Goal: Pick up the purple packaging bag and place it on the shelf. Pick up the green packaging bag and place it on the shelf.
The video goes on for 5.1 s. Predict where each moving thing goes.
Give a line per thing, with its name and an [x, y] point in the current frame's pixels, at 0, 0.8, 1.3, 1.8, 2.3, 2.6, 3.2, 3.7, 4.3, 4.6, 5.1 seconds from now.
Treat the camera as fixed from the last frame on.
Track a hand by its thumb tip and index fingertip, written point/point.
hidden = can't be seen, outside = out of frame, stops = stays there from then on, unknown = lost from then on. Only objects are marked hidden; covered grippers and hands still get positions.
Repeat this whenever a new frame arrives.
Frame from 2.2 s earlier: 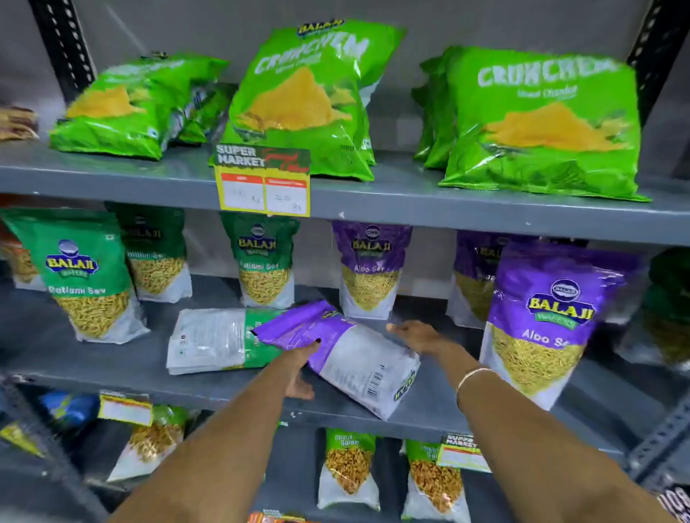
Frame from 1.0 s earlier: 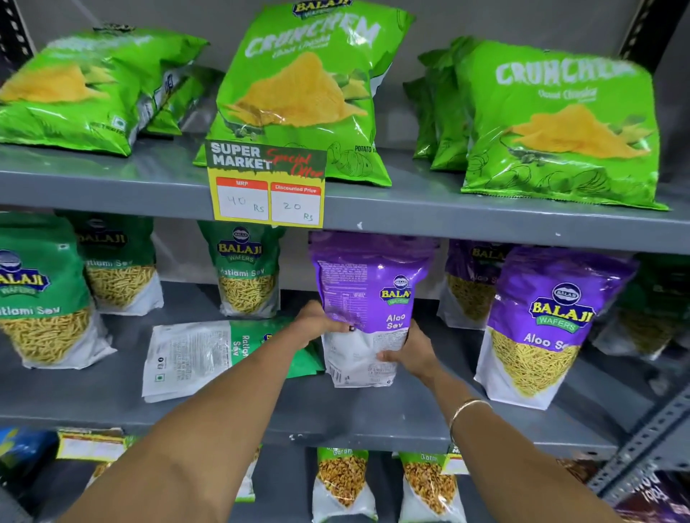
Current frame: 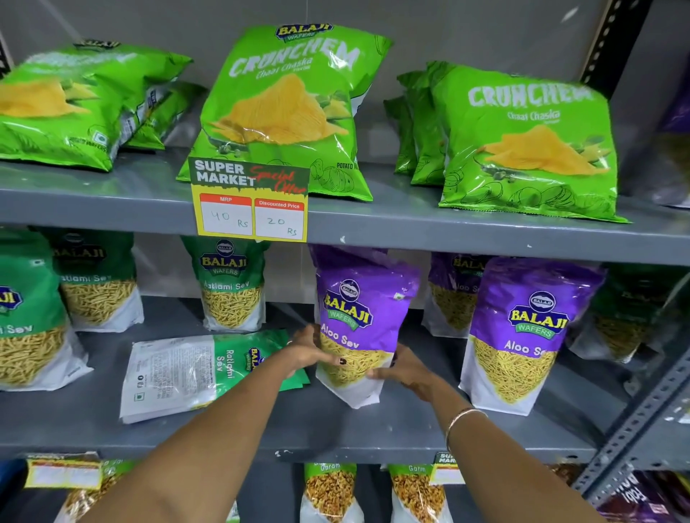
green Balaji Ratlami Sev pouch: [207, 373] [207, 373] [203, 375] [177, 382] [178, 343] [169, 310] [168, 312] [178, 317] [209, 314] stops
left hand: [343, 366]/[324, 336] [326, 365]/[313, 343] [189, 333]/[179, 327] [164, 372]/[163, 372] [159, 374]/[180, 350] [177, 365]/[174, 321] [146, 369]/[164, 354] [182, 374]/[185, 319] [183, 363]/[183, 339] [188, 366]/[188, 338] [101, 378]/[73, 393]
right hand: [368, 382]/[371, 351] [372, 387]/[375, 369] [254, 392]/[278, 406] [228, 350]/[256, 378] [231, 309]/[277, 326] [192, 303]/[236, 293] [193, 318]/[223, 342] [180, 386]/[208, 340] [232, 367]/[260, 333] [212, 373]/[244, 332] [166, 406]/[183, 415]

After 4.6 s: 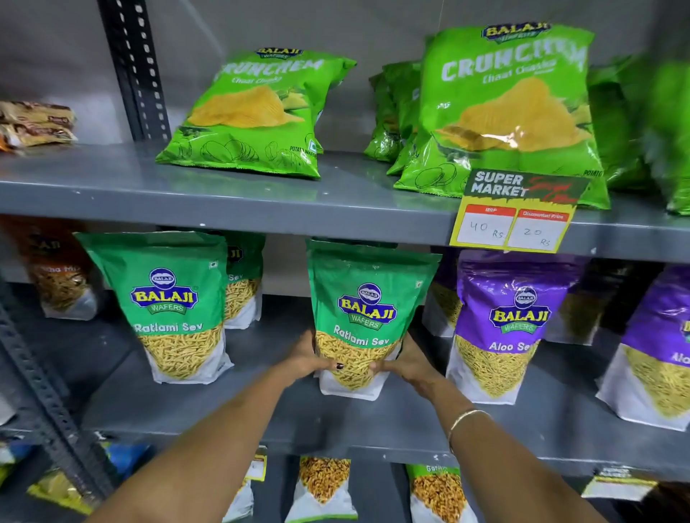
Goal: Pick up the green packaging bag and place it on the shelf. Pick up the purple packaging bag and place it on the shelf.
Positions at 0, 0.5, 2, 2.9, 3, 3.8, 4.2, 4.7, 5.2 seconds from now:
green Balaji Ratlami Sev pouch: [363, 319] [365, 317] [365, 317] [365, 317] [364, 319] [354, 349] [352, 352] stops
green Balaji Ratlami Sev pouch: [167, 306] [167, 306] [170, 336] [144, 342] stops
left hand: [335, 367]/[326, 338] [265, 376]/[243, 389] [123, 409]/[134, 378] [323, 385]/[307, 354] [342, 383]/[322, 352] [321, 413]/[306, 397] [320, 416]/[305, 395] [408, 452]/[403, 456] [501, 388]/[465, 362]
right hand: [365, 374]/[378, 334] [332, 405]/[346, 415] [156, 400]/[196, 368] [372, 376]/[403, 355] [375, 377]/[389, 350] [358, 415]/[385, 377] [357, 418]/[384, 379] [474, 408]/[497, 388] [515, 390]/[503, 358]

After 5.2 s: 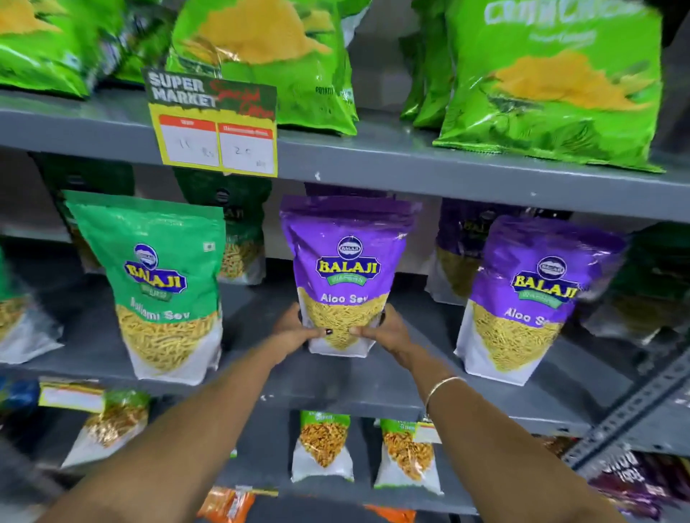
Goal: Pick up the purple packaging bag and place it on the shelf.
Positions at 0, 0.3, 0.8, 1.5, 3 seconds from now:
purple Balaji Aloo Sev pouch: [347, 277] [343, 297] [346, 309] [336, 308] [336, 308]
purple Balaji Aloo Sev pouch: [533, 301] [533, 301] [533, 301] [533, 301] [527, 327]
left hand: [334, 336]/[317, 312] [327, 362]/[314, 335] [324, 371]/[308, 347] [380, 412]/[369, 420] [499, 381]/[477, 363]
right hand: [350, 339]/[358, 311] [347, 357]/[363, 328] [349, 370]/[367, 338] [458, 377]/[480, 376] [538, 395]/[538, 364]

